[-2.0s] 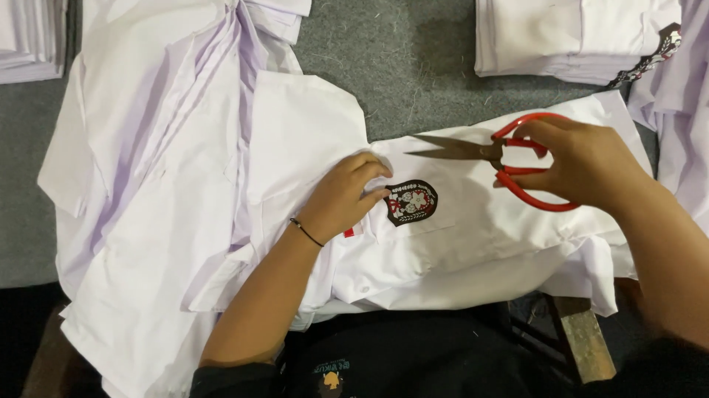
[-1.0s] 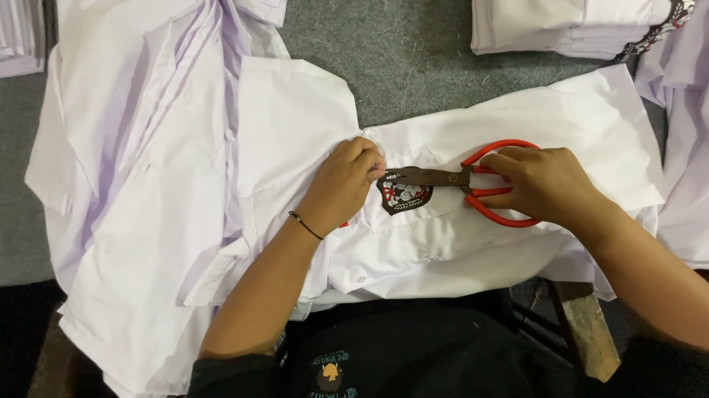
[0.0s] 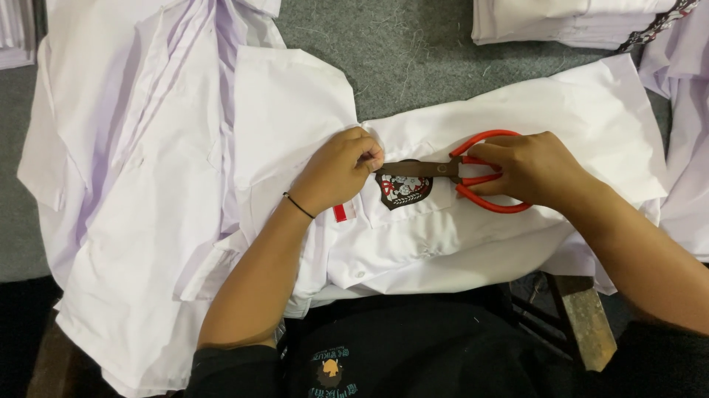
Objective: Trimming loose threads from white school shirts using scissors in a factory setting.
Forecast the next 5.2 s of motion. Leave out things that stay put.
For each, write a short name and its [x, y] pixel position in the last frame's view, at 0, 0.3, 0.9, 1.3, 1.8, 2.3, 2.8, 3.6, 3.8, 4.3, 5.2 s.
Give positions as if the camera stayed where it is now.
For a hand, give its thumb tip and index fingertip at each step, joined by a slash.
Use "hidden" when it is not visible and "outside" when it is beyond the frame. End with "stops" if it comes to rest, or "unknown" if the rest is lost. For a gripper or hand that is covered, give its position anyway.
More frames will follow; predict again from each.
red-handled scissors: [452, 170] [452, 169] [450, 170] [448, 171] [448, 170] [470, 158] [460, 171] [443, 170] stops
left hand: [369, 161]/[375, 170] [367, 163]/[373, 170] [372, 146]/[371, 152] [375, 148]/[373, 149] [377, 157]/[377, 156] [379, 171]/[380, 165] [370, 160]/[373, 169] [379, 154]/[373, 162] [377, 161]/[376, 163] [376, 165]/[371, 170] [379, 158]/[371, 167]
right hand: [471, 180]/[472, 164] [467, 181]/[471, 164] [466, 184]/[468, 157] [462, 188]/[469, 159] [461, 190]/[468, 161] [479, 175]/[489, 146] [477, 185]/[475, 159] [458, 192]/[463, 156] stops

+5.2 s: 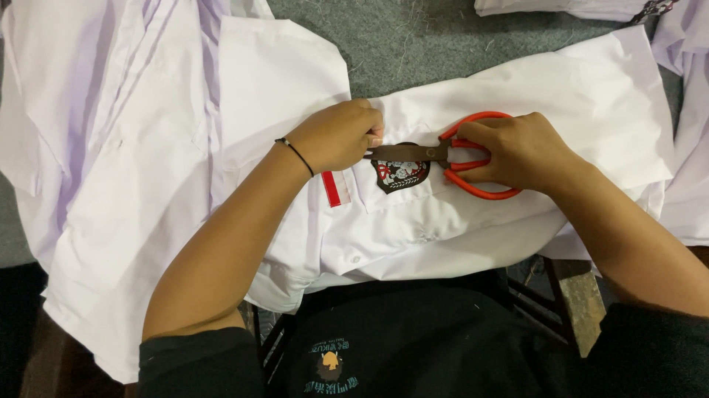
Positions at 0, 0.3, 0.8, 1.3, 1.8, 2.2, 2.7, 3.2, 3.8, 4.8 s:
red-handled scissors: [441, 153] [439, 152] [439, 151] [438, 152] [436, 152] [435, 154] [471, 79] outside outside outside
left hand: [376, 139]/[367, 149] [376, 138]/[369, 145] [367, 151]/[369, 149] [373, 147]/[366, 151] [375, 144]/[365, 149] [375, 132]/[367, 140] [319, 72]/[320, 92] [293, 59]/[298, 72] [424, 150]/[419, 148] [382, 24]/[379, 47]
right hand: [459, 173]/[465, 140] [458, 173]/[462, 137] [457, 173]/[463, 137] [454, 173]/[462, 137] [453, 174]/[460, 141] [452, 174]/[459, 143] [467, 105]/[492, 76] [401, 10]/outside [397, 8]/outside [409, 5]/outside

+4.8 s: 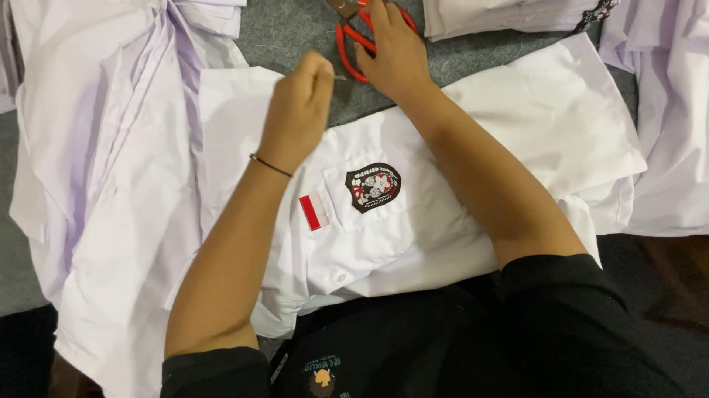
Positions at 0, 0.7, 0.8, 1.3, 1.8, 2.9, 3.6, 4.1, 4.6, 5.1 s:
red-handled scissors: [352, 13] [370, 35] stops
white school shirt with badge: [381, 210] [381, 210] [381, 210] [381, 209] [389, 219] [389, 242] [377, 237] [397, 308] [389, 284] [384, 304]
left hand: [326, 67]/[328, 86] [208, 150]/[179, 132] [209, 163]/[172, 134] [231, 181]/[188, 137] [162, 153]/[181, 142] [181, 188]/[172, 156] [141, 308]/[103, 268] [196, 355]/[99, 341] [101, 334]/[110, 332] [92, 333]/[105, 328]
right hand: [360, 45]/[367, 17] [427, 85]/[428, 80] [465, 102]/[462, 83] [527, 83]/[532, 69] [558, 64]/[572, 49] [651, 32]/[621, 20] [649, 110]/[701, 82] [356, 308]/[354, 294] [353, 297]/[350, 286] [377, 335]/[385, 333]

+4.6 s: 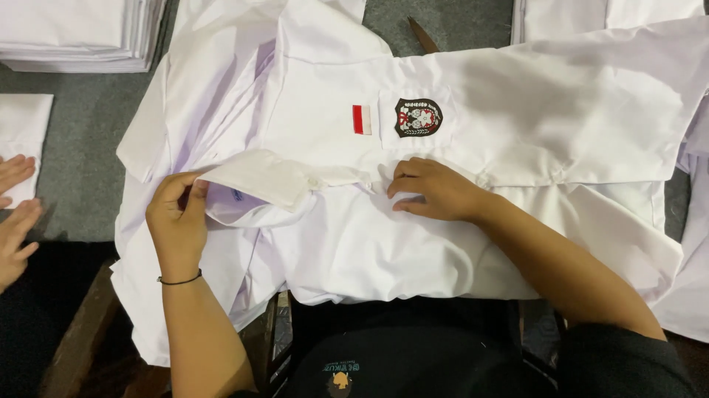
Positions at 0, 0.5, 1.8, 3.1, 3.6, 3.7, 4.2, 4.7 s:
left hand: [199, 179]/[206, 179] [196, 171]/[204, 173] [200, 170]/[209, 173] [201, 172]/[211, 169] stops
right hand: [395, 206]/[392, 197] [417, 218]/[423, 218] [387, 210]/[390, 207] [355, 191]/[344, 186] [344, 177]/[345, 177] [348, 180]/[347, 178] [354, 182]/[341, 184] [354, 169]/[340, 172]

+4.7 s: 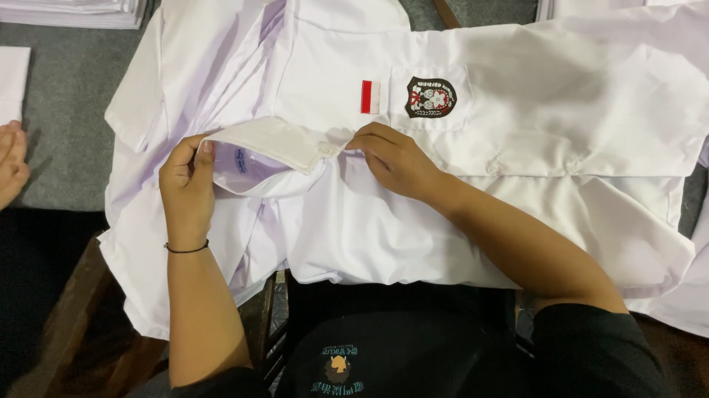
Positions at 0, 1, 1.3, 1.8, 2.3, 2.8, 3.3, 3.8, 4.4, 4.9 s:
white school shirt with badge: [440, 156] [440, 155] [440, 155] [440, 155] [444, 159] [461, 160] [465, 160] [456, 157] stops
left hand: [206, 140]/[218, 138] [203, 140]/[217, 139] [204, 139]/[218, 138] [204, 140]/[217, 139] [249, 154]/[257, 150] [364, 191]/[388, 166] [375, 203]/[395, 195] [355, 243]/[344, 244] [343, 205]/[333, 227] [338, 198]/[338, 214]
right hand: [364, 147]/[349, 149] [360, 161]/[361, 164] [362, 166]/[360, 158] [357, 164]/[360, 165] [389, 161]/[381, 141] [433, 162]/[422, 155] [464, 195]/[460, 195] [433, 199]/[415, 195] [445, 195]/[440, 173] [427, 190]/[422, 161]

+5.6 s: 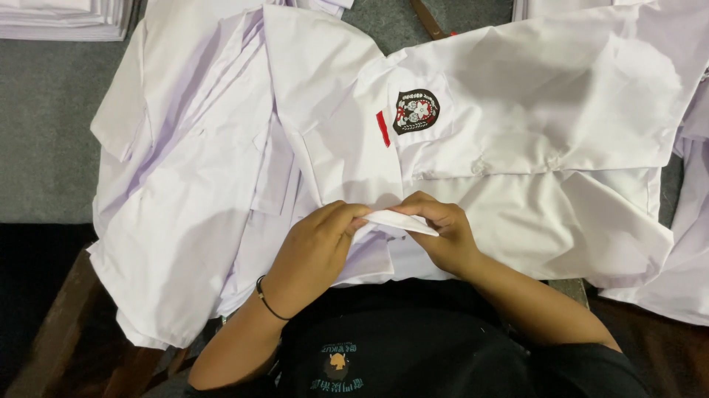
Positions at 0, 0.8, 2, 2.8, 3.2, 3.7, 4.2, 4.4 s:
left hand: [363, 220]/[368, 216] [324, 205]/[341, 193] [340, 219]/[347, 221] [344, 213]/[353, 217] [356, 221]/[362, 218] [352, 248]/[323, 185] [379, 235]/[379, 193] [369, 231]/[371, 196]
right hand: [399, 224]/[390, 210] [397, 213]/[399, 227] [407, 207]/[398, 225] [390, 227]/[392, 209] [400, 217]/[399, 218] [425, 203]/[429, 203] [404, 210]/[412, 193] [411, 205]/[406, 198]

